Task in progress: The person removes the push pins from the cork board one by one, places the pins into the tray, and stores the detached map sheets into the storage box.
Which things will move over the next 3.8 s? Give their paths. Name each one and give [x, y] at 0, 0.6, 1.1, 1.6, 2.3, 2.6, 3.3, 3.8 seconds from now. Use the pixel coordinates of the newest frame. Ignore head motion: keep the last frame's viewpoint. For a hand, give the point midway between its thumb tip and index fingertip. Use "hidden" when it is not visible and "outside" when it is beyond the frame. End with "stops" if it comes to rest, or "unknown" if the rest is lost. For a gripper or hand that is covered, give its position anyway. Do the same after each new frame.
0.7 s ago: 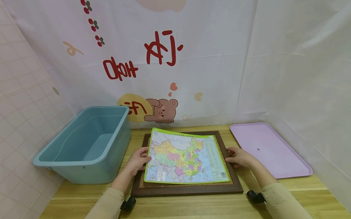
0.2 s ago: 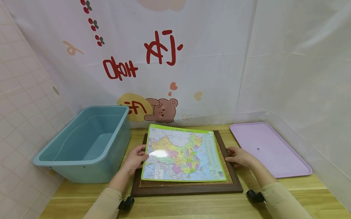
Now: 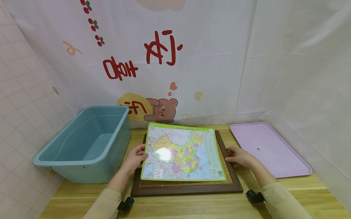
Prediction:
green-bordered map sheet: [182, 153] [180, 145] [179, 139] [178, 133] [178, 133] [176, 132] [175, 130] [173, 130]
left hand: [148, 150] [144, 145] [142, 139] [139, 133] [137, 132] [136, 131] [138, 130] [137, 129]
right hand: [227, 155] [226, 155] [227, 155] [227, 156] [230, 166] [234, 174] [252, 190] [269, 205]

